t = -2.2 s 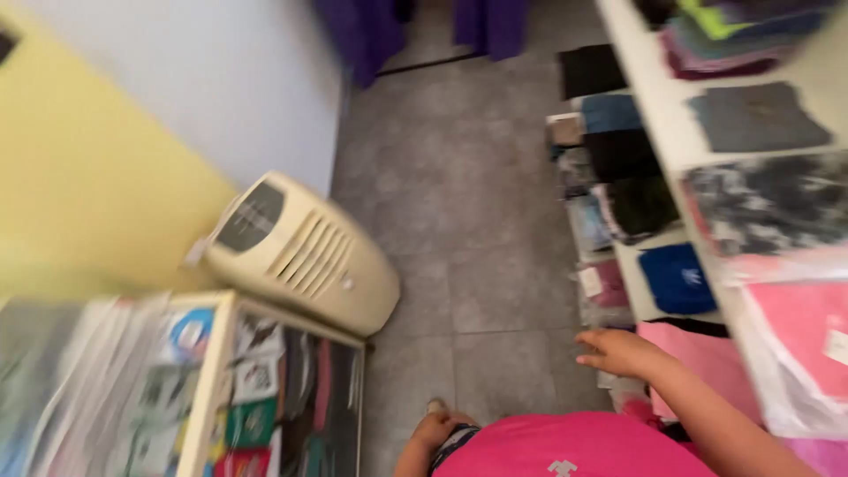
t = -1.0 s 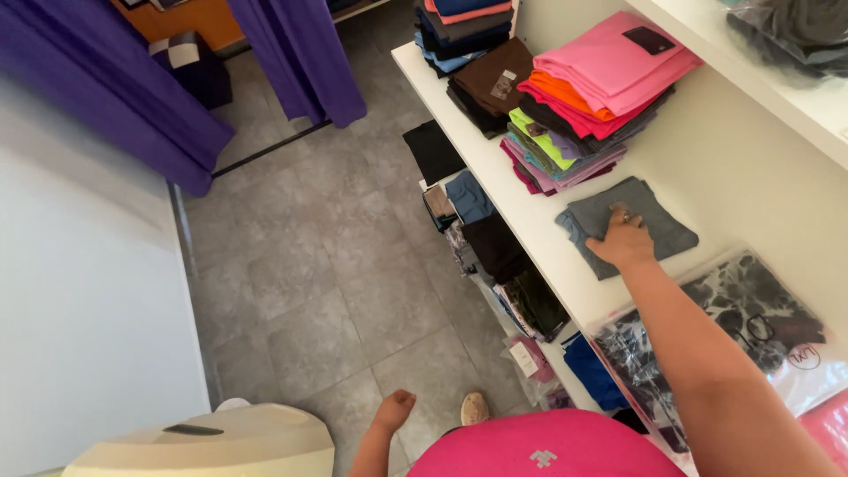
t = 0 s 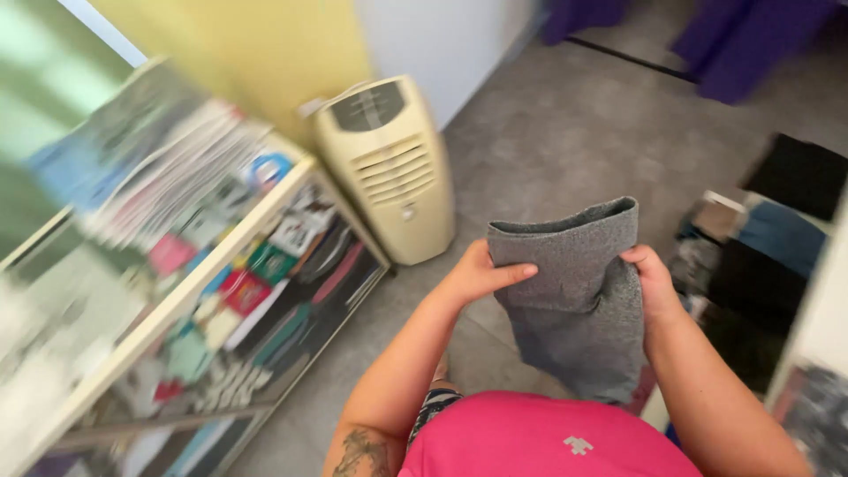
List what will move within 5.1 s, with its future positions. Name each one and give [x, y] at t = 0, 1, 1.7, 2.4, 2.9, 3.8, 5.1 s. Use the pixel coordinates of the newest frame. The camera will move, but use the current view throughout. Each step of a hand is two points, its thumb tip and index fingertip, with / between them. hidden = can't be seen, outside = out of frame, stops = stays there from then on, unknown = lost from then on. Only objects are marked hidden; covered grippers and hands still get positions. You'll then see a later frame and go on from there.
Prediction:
gray folded leggings: [572, 294] outside [39, 359] [26, 327] [93, 303] [64, 370] [7, 340]
frosted D'Lirio plastic bag: [77, 294] [77, 294] [77, 294] [77, 294] [92, 324] [32, 324] [89, 312]
left hand: [532, 276]/[531, 251] outside/[85, 432] [102, 465]/[122, 438] [135, 332]/[122, 317] [70, 386]/[74, 392] outside [173, 352]/[151, 333]
right hand: [626, 261]/[596, 250] [120, 386]/[117, 381] [102, 272]/[102, 276] [119, 308]/[129, 295] [161, 277]/[155, 267] [130, 339]/[137, 340] [115, 348]/[71, 355]

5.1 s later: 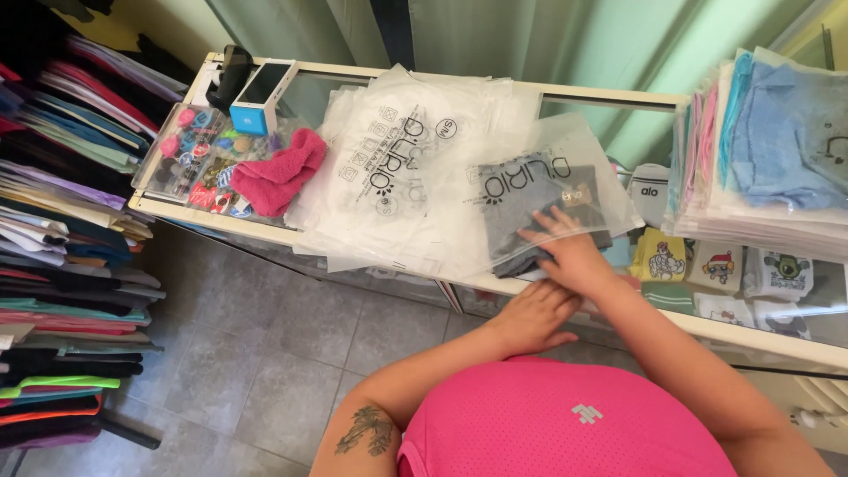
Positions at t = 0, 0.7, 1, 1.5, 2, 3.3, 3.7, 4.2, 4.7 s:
gray folded leggings: [543, 215] [560, 213] [548, 213] [535, 219] [528, 205] [540, 203] [546, 199] [537, 209] [536, 212]
frosted D'Lirio plastic bag: [541, 192] [540, 211] [532, 213] [535, 210] [538, 205] [545, 214] [551, 211] [540, 220] [536, 222]
left hand: [578, 339]/[582, 300] [555, 343]/[552, 286] [546, 347]/[549, 288] [543, 351]/[550, 291] [541, 352]/[549, 291] [540, 350]/[547, 299] [544, 348]/[551, 296] [526, 348]/[531, 312] [528, 199]/[517, 161]
right hand: [538, 262]/[518, 233] [576, 263]/[552, 234] [568, 226]/[590, 197] [521, 217]/[509, 188] [490, 201]/[481, 195] [486, 263]/[476, 224] [466, 209]/[461, 168] [495, 293]/[490, 251] [526, 209]/[529, 176]

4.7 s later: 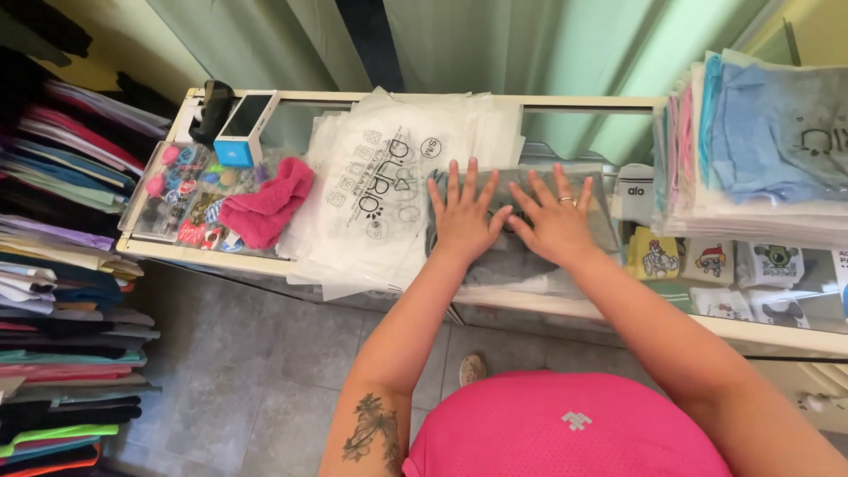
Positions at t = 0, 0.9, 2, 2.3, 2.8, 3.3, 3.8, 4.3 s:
left hand: [511, 209]/[496, 173] [479, 248]/[461, 210] [624, 314]/[617, 301] [622, 305]/[612, 302] [618, 308]/[617, 314] [462, 316]/[475, 304] [447, 272]/[439, 256] [484, 207]/[468, 178]
right hand: [511, 219]/[510, 186] [557, 269]/[562, 228] [630, 303]/[626, 297] [629, 306]/[628, 302] [635, 308]/[634, 307] [644, 304]/[643, 302] [595, 275]/[596, 248] [475, 225]/[481, 187]

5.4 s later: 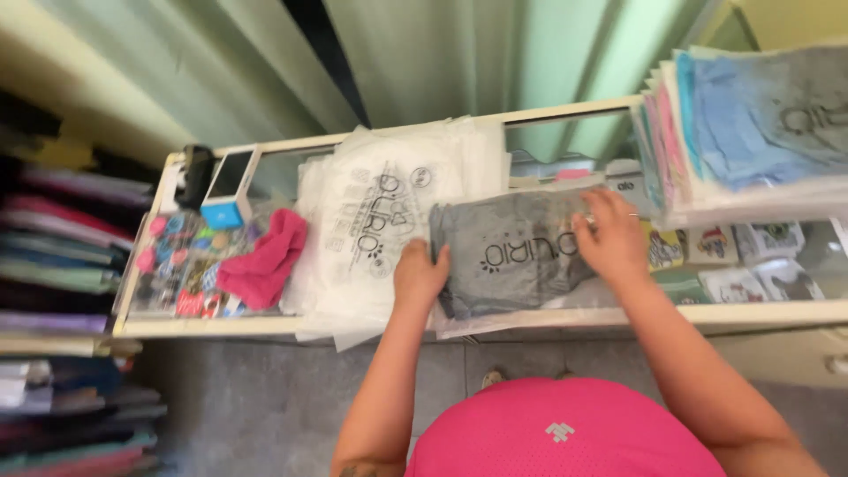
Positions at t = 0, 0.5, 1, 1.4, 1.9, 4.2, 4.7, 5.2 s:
gray folded leggings: [514, 252] [533, 241] [813, 103] [810, 96] [791, 119] hidden hidden [811, 98]
frosted D'Lirio plastic bag: [517, 260] [527, 252] [789, 122] [776, 122] [764, 143] hidden hidden [810, 113]
frosted D'Lirio plastic bag with S/M mark: [382, 219] [382, 219] [382, 219] [382, 219] [382, 219] [383, 230] [408, 220] [451, 234]
left hand: [449, 249]/[427, 248] [466, 236]/[453, 237] [714, 96]/[675, 107] outside/[825, 14] outside/[797, 41] unknown
right hand: [575, 219]/[582, 193] [641, 219]/[650, 194] outside outside outside [437, 170]/[439, 151] [481, 156]/[480, 155] [583, 245]/[580, 239]

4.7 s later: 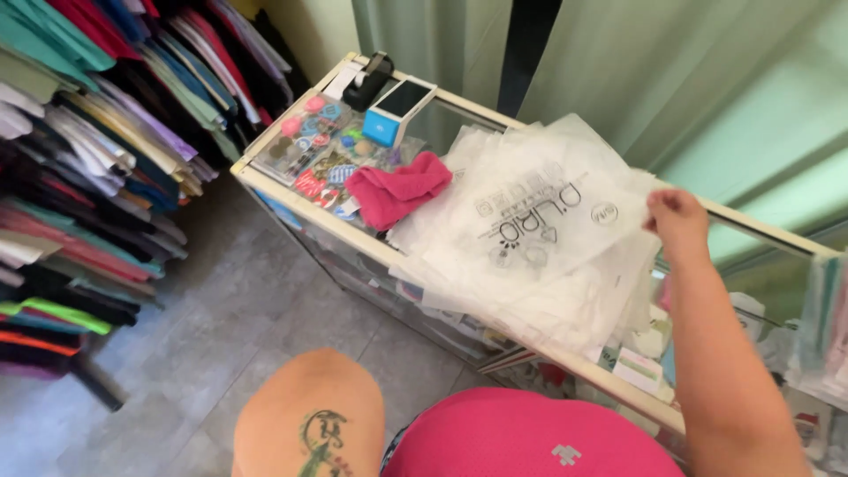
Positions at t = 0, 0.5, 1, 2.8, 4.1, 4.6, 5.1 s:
frosted D'Lirio plastic bag with S/M mark: [543, 215] [575, 252] [611, 270] hidden [644, 298] stops
pink cleaning cloth: [396, 189] [396, 189] [396, 189] [396, 189] [396, 189] [390, 181] [655, 241]
right hand: [650, 197]/[649, 195] [701, 334]/[699, 328] [704, 363]/[717, 350] outside unknown

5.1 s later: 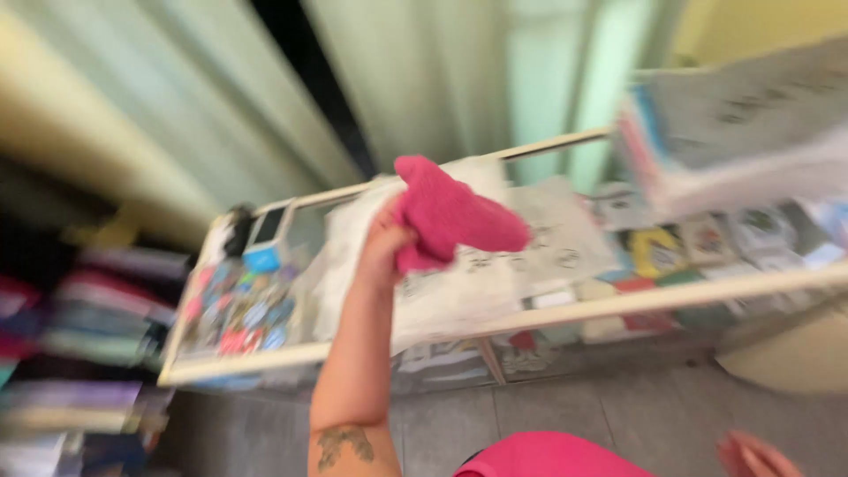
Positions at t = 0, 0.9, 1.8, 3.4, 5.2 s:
left hand: [419, 240]/[429, 202] outside unknown

